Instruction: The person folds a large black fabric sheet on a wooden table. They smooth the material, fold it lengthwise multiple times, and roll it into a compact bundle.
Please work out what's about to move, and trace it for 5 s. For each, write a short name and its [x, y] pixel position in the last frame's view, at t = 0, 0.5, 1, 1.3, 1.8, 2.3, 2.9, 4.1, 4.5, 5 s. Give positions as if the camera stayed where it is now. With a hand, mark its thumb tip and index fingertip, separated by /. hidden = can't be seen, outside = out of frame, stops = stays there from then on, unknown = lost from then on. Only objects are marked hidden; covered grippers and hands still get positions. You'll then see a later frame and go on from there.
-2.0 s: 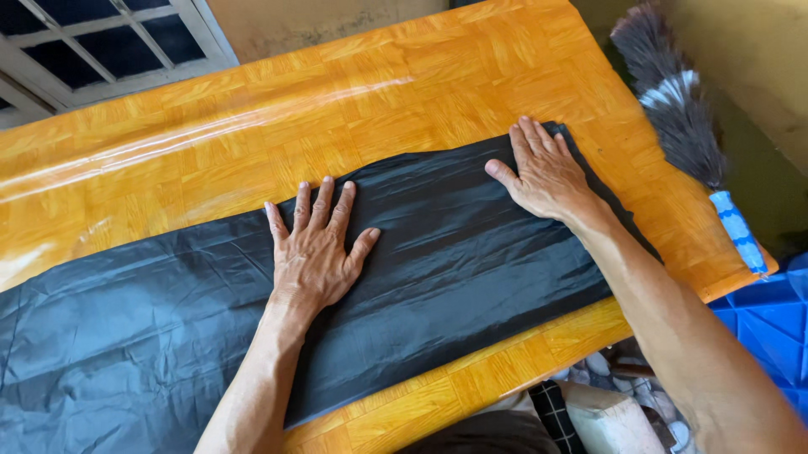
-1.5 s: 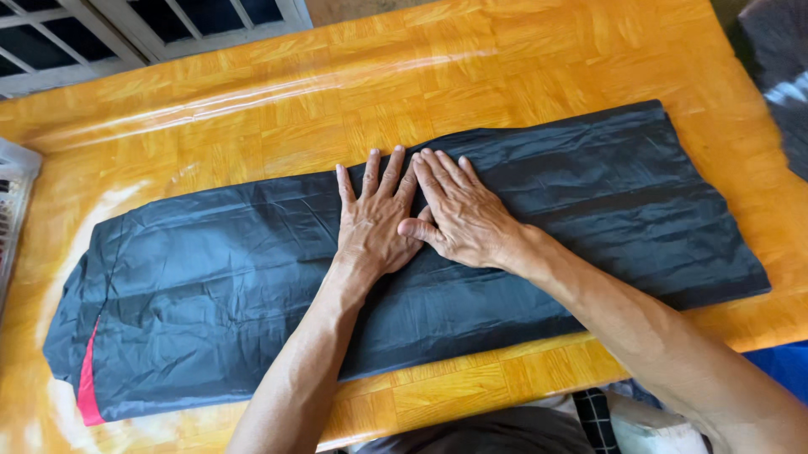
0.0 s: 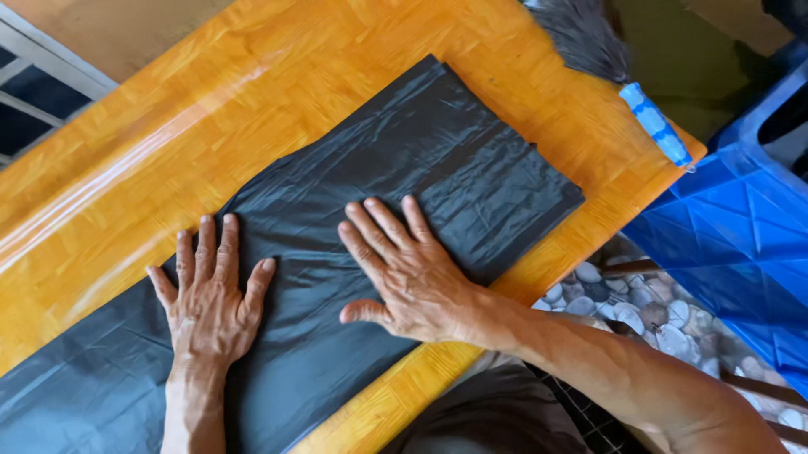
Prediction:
black fabric sheet with red trim: [234, 340] [233, 333] [229, 341] [246, 333] [256, 327] [235, 333] [206, 369] [292, 294] [291, 294] [273, 305]
left hand: [270, 263]/[229, 218] [273, 262]/[233, 218] [262, 259]/[199, 223] [391, 241]/[336, 182] [382, 224]/[321, 166] [380, 225]/[325, 167] [383, 238]/[328, 169] [345, 230]/[295, 180] [240, 249]/[175, 240] [289, 343]/[203, 332]
right hand: [341, 318]/[341, 225] [435, 232]/[468, 149] [432, 233]/[465, 150] [433, 230]/[462, 152] [386, 216]/[418, 137] [375, 142]/[397, 85] [371, 240]/[392, 160] [292, 198]/[290, 153] [280, 229]/[282, 163] [284, 238]/[280, 173]

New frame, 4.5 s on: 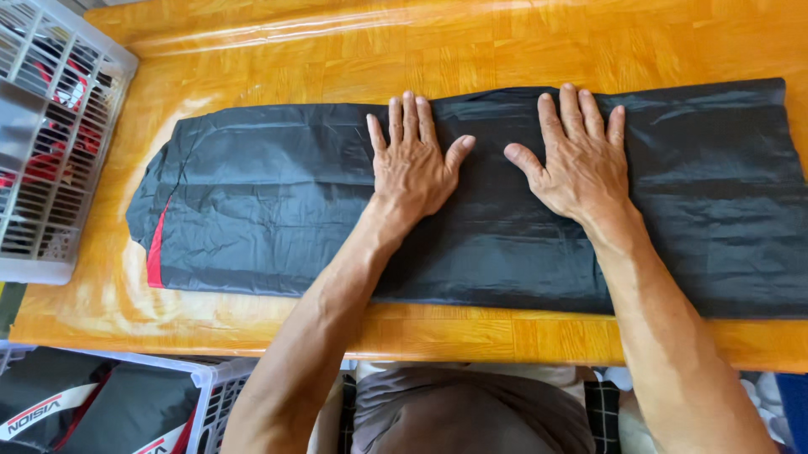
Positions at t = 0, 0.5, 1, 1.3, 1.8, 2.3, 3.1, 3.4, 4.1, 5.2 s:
black fabric sheet with red trim: [470, 204] [459, 202] [454, 203] [438, 203] [449, 202] [439, 205] [416, 207] [411, 210] [411, 205] [423, 205]
left hand: [473, 140]/[422, 101] [457, 238]/[405, 182] [509, 243]/[453, 170] [434, 239]/[395, 184] [490, 186]/[472, 124] [374, 154]/[340, 109] [325, 139]/[294, 113] [261, 138]/[216, 114] [266, 144]/[195, 115] [376, 199]/[345, 147]
right hand: [510, 147]/[545, 94] [506, 156]/[541, 101] [501, 161]/[546, 101] [502, 164]/[547, 100] [502, 162]/[542, 101] [512, 152]/[549, 100] [331, 147]/[347, 112] [314, 172]/[335, 122] [310, 179]/[336, 122] [343, 160]/[336, 125]

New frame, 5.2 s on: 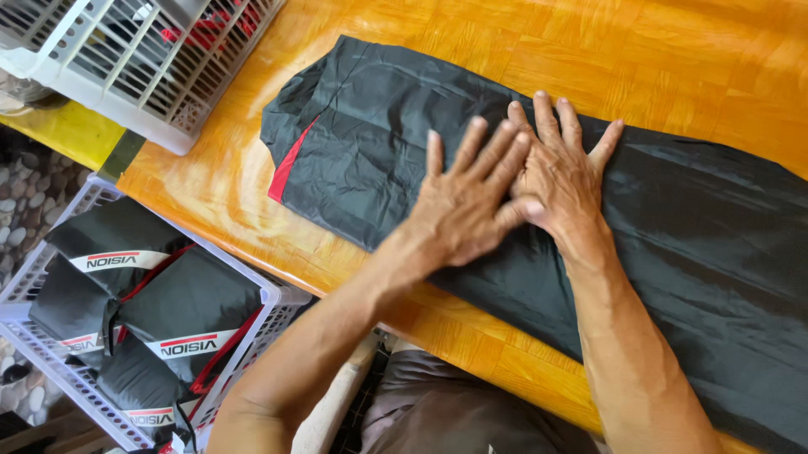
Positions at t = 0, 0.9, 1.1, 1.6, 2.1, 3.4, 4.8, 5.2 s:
black fabric sheet with red trim: [581, 233] [566, 228] [561, 225] [567, 228] [567, 231] [575, 234] stops
left hand: [542, 209]/[526, 138] [481, 235]/[455, 157] [428, 210]/[395, 139] [371, 181]/[331, 131] [412, 167]/[388, 107] [406, 101]/[384, 44] [250, 17]/[262, 2] [451, 185]/[431, 128]
right hand: [511, 149]/[516, 107] [509, 151]/[516, 109] [507, 149]/[515, 108] [493, 152]/[515, 107] stops

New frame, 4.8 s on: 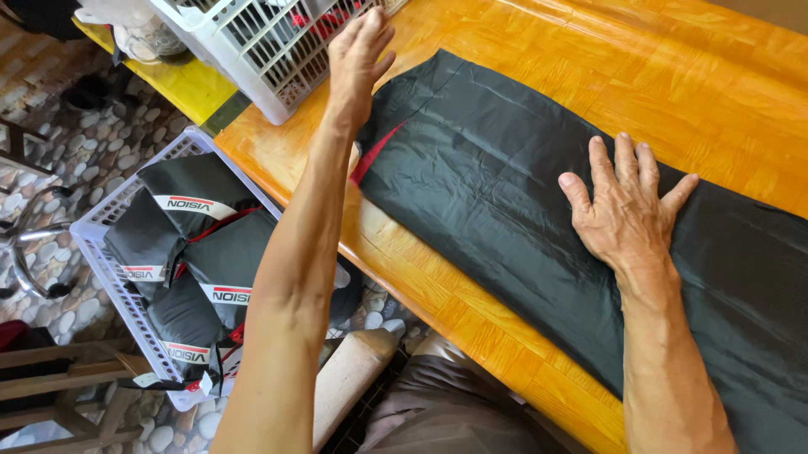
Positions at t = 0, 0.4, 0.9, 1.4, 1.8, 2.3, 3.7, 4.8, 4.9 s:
black fabric sheet with red trim: [638, 271] [634, 275] [634, 268] [648, 286] [652, 281] [653, 283] [635, 286] [651, 274] [650, 265]
left hand: [378, 18]/[386, 8] [519, 201]/[510, 146] [428, 153]/[395, 115] [554, 218]/[535, 156] [550, 186]/[542, 129] [580, 192]/[572, 131] [696, 300]/[715, 221] [691, 316]/[728, 225] [691, 313]/[726, 223]
right hand: [564, 179]/[595, 143] [568, 181]/[599, 144] [564, 180]/[596, 143] [568, 182]/[599, 143] [573, 176]/[599, 139] [585, 175]/[603, 137] outside outside [771, 342]/outside

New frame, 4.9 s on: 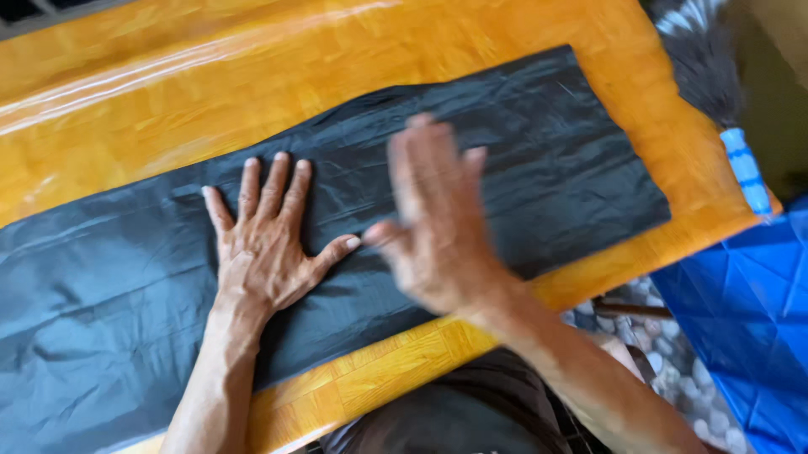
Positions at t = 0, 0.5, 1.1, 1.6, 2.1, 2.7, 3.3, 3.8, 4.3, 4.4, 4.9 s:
black fabric sheet with red trim: [284, 259] [287, 256] [308, 251] [342, 237] [338, 240] [326, 245] [314, 264] [313, 274] [314, 266] [311, 274] [322, 258]
left hand: [355, 243]/[306, 164] [355, 243]/[306, 164] [357, 244]/[303, 165] [327, 241]/[269, 172] [165, 228]/[128, 195] [52, 254]/outside [202, 343]/[123, 303] outside outside outside [262, 325]/[199, 285]
right hand: [379, 233]/[409, 144] [503, 221]/[532, 158] [531, 172]/[559, 97] [297, 187]/[291, 141] [287, 215]/[284, 152] [282, 222]/[288, 154] [287, 228]/[286, 157] stops

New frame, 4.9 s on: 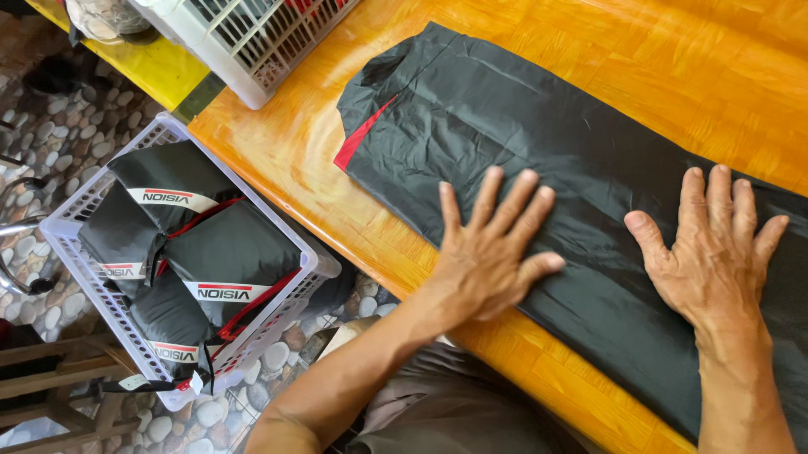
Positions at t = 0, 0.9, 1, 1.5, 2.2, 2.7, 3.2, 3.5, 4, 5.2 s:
black fabric sheet with red trim: [644, 271] [676, 277] [668, 277] [690, 284] [684, 283] [686, 277] [712, 267] [726, 269] [676, 307] [652, 303]
left hand: [561, 262]/[553, 192] [575, 221]/[578, 180] [613, 264]/[620, 239] [619, 269]/[628, 240] [617, 268]/[633, 250] [682, 353]/[667, 241] [684, 352]/[699, 254] [684, 348]/[699, 252] [643, 357]/[645, 288] [579, 301]/[587, 270]
right hand: [633, 220]/[697, 175] [632, 217]/[698, 170] [634, 211]/[698, 170] [691, 213]/[753, 161] [710, 229]/[725, 204] [706, 225]/[772, 202] [726, 199]/[768, 193] [763, 201]/[781, 149] [661, 331]/[654, 311] [683, 344]/[642, 334]

